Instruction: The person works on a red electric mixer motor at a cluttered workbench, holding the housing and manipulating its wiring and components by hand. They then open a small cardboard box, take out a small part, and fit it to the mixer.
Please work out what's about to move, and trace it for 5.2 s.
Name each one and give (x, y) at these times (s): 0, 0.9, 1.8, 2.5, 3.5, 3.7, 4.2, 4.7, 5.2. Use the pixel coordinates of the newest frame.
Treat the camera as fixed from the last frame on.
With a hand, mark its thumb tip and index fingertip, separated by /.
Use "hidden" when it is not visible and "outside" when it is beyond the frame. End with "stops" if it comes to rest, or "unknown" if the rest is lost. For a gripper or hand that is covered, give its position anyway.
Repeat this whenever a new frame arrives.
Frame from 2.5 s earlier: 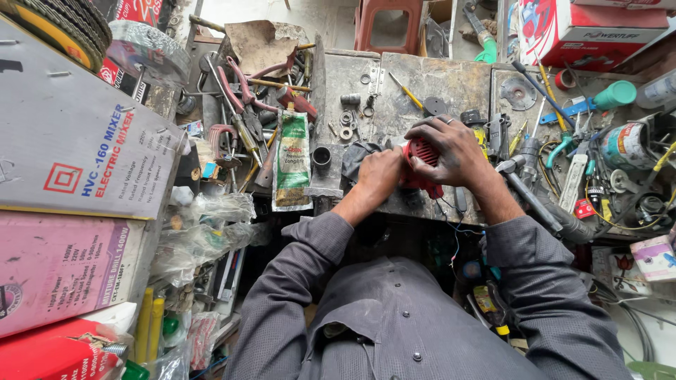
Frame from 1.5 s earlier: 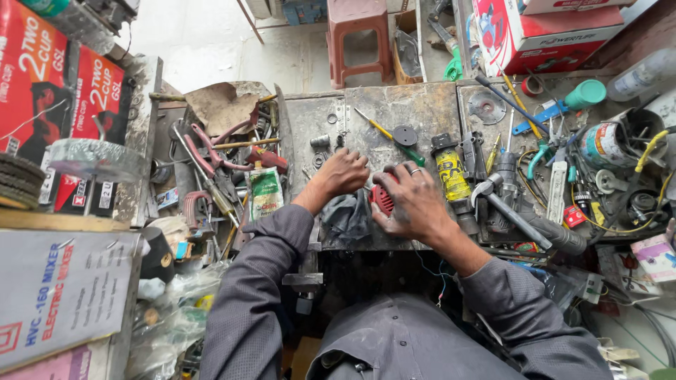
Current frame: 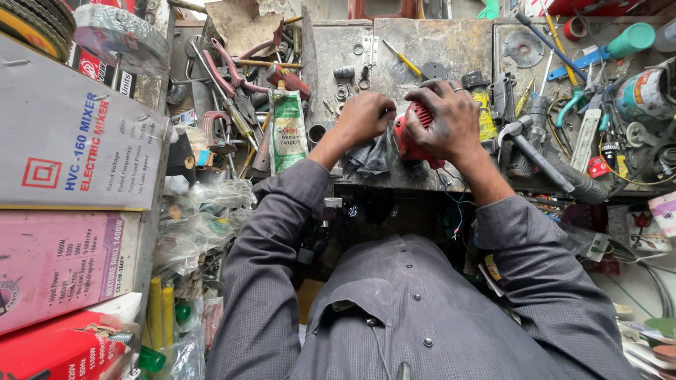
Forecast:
red electric mixer motor: (416, 132) (418, 130) (418, 130) (413, 132) (416, 132) (418, 130) (424, 127) (436, 120) (437, 140)
small metal hex key: hidden hidden hidden hidden hidden hidden (398, 110) (480, 141) (477, 200)
left hand: (392, 115)/(392, 110) (402, 122)/(400, 120) (399, 120)/(392, 125) (383, 137)/(386, 129) (394, 121)/(388, 116) (399, 109)/(394, 105) (407, 112)/(407, 107) (460, 113)/(441, 81) (446, 163)/(453, 116)
right hand: (410, 114)/(410, 99) (411, 112)/(411, 96) (408, 115)/(407, 99) (398, 136)/(406, 106) (415, 115)/(408, 94) (420, 110)/(414, 88) (423, 113)/(420, 89) (500, 128)/(504, 119) (491, 171)/(491, 171)

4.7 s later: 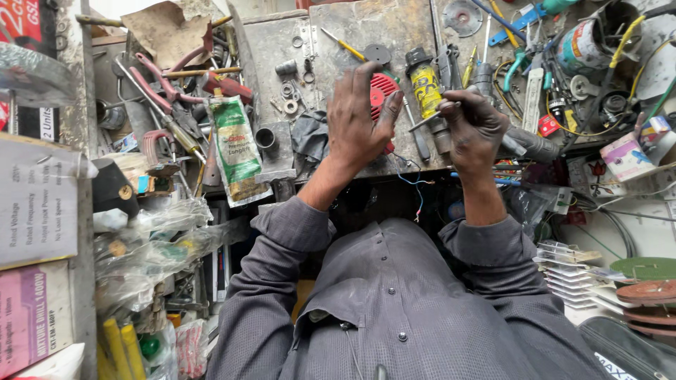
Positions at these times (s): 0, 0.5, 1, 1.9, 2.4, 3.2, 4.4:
red electric mixer motor: (379, 106) (387, 124) (357, 140) (369, 145) (377, 149) (376, 173) (383, 175)
small metal hex key: (428, 119) (441, 175) (419, 134) hidden hidden hidden hidden
left hand: (401, 94)/(376, 64) (400, 146)/(398, 98) (361, 167)/(350, 122) (382, 167)/(375, 123) (396, 175)/(379, 141) (395, 211)/(396, 187) (401, 204)/(399, 177)
right hand: (445, 103)/(447, 94) (450, 145)/(451, 145) (421, 136)/(414, 130) (399, 124)/(385, 120) (399, 138)/(398, 132) (403, 142)/(386, 137) (388, 146)/(376, 145)

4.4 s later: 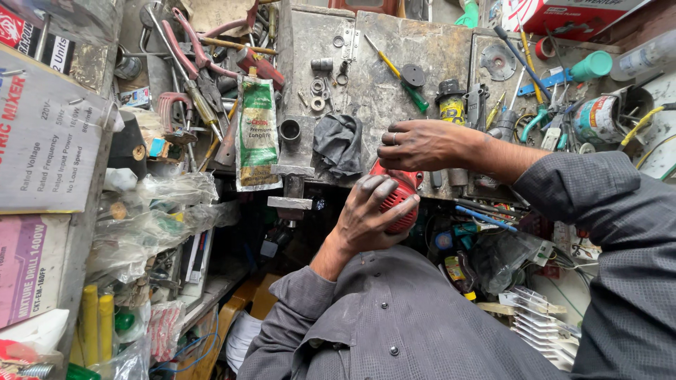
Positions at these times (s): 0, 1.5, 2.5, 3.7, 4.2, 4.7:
red electric mixer motor: (397, 194) (400, 191) (404, 187) (411, 168) (417, 162) (425, 159)
left hand: (406, 226)/(415, 201) (412, 223)/(403, 197) (418, 220)/(415, 189) (434, 190)/(425, 152) (431, 183)/(424, 139) (439, 174)/(431, 129)
right hand: (405, 167)/(393, 162) (401, 161)/(390, 158) (408, 165)/(393, 154) (418, 164)/(406, 129) (430, 160)/(405, 125) (419, 130)/(406, 118)

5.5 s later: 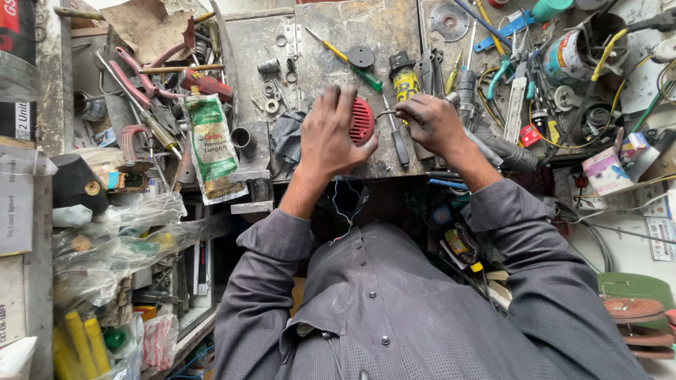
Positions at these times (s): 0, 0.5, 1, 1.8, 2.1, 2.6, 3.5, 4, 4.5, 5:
red electric mixer motor: (355, 123) (325, 122) (325, 121) (335, 118) (342, 115) (348, 118) (351, 112) (354, 112) stops
small metal hex key: (388, 112) (367, 105) (360, 103) hidden hidden hidden (382, 109) hidden hidden hidden
left hand: (374, 137)/(350, 86) (335, 115)/(298, 82) (341, 115)/(304, 81) (346, 123)/(319, 79) (358, 121)/(336, 77) (365, 121)/(340, 81) (360, 101)/(348, 75) (368, 103)/(350, 76) (370, 128)/(369, 90) (375, 121)/(371, 88)
right hand: (399, 114)/(398, 109) (381, 108)/(381, 102) (372, 103)/(371, 96) (351, 89)/(351, 89) (367, 90)/(361, 89) (367, 105)/(367, 100) (390, 106)/(382, 104) (387, 138)/(373, 131) (385, 139)/(388, 137) (381, 147)/(381, 135)

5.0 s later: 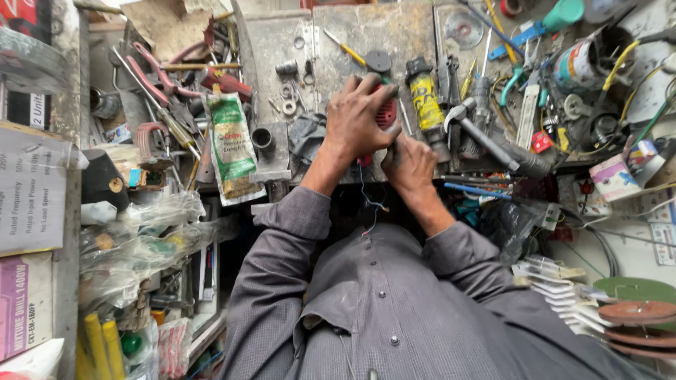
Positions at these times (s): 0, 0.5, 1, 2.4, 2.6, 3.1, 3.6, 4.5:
red electric mixer motor: (378, 116) (371, 112) (365, 117) (354, 124) (355, 122) (347, 119) (377, 120) (366, 124)
grey cloth rag: (307, 137) (307, 137) (307, 137) (307, 137) (307, 137) (307, 137) (325, 146) (320, 142)
left hand: (395, 124)/(392, 91) (392, 112)/(372, 68) (360, 185)/(358, 148) (326, 156)/(326, 145) (328, 156)/(329, 154) (323, 146)/(320, 142) (323, 119)/(320, 117) (337, 118)/(337, 115)
right hand: (395, 150)/(396, 139) (413, 120)/(412, 121) (368, 174)/(370, 171) (329, 130)/(345, 90) (334, 131)/(345, 90) (326, 126)/(336, 88) (356, 114)/(370, 82) (348, 113)/(352, 83)

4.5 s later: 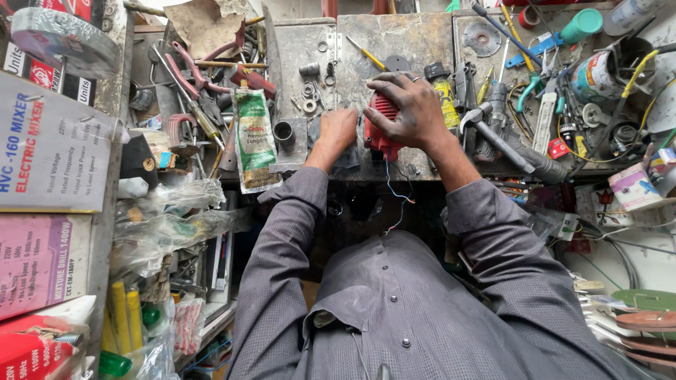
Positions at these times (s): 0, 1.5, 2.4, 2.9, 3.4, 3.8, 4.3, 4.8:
red electric mixer motor: (383, 121) (382, 109) hidden hidden (369, 107) (367, 101) (376, 111) (400, 123)
small red and black cardboard box: hidden hidden hidden hidden hidden outside outside (462, 313)
left hand: (354, 119)/(354, 117) (396, 85)/(380, 66) unknown
right hand: (367, 111)/(372, 84) (516, 323)/(526, 324) outside outside outside outside outside (450, 347)/(478, 350)

